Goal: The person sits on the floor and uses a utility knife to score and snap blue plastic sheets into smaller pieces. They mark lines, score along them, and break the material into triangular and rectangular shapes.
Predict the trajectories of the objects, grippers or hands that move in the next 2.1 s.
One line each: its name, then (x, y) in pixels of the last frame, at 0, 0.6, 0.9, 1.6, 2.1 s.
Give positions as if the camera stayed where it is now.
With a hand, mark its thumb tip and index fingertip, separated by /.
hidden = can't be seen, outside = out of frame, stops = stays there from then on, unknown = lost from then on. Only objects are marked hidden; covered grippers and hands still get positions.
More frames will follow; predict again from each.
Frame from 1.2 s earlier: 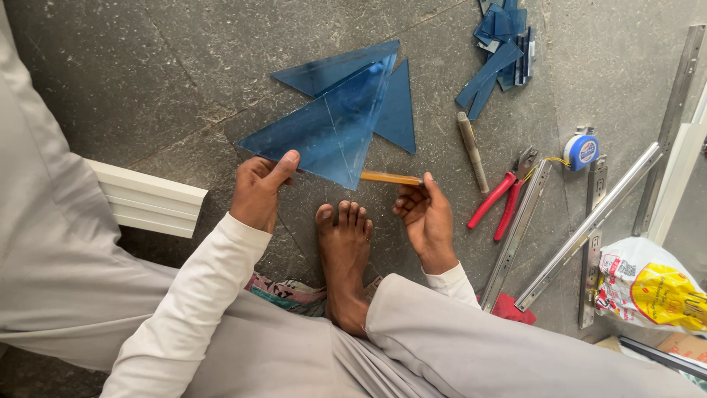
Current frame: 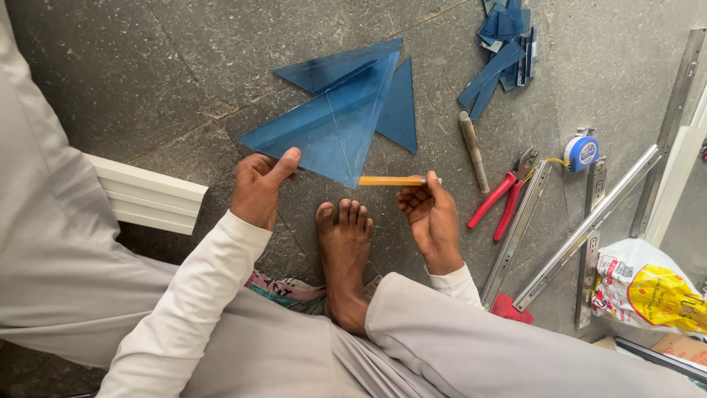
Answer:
yellow-handled scoring cutter: (395, 181) (399, 184) (401, 182) (405, 180) (411, 174)
right hand: (435, 175)/(414, 180) (441, 175)/(419, 181) (446, 177)/(423, 180) (445, 176)/(423, 177) (456, 176)/(432, 178)

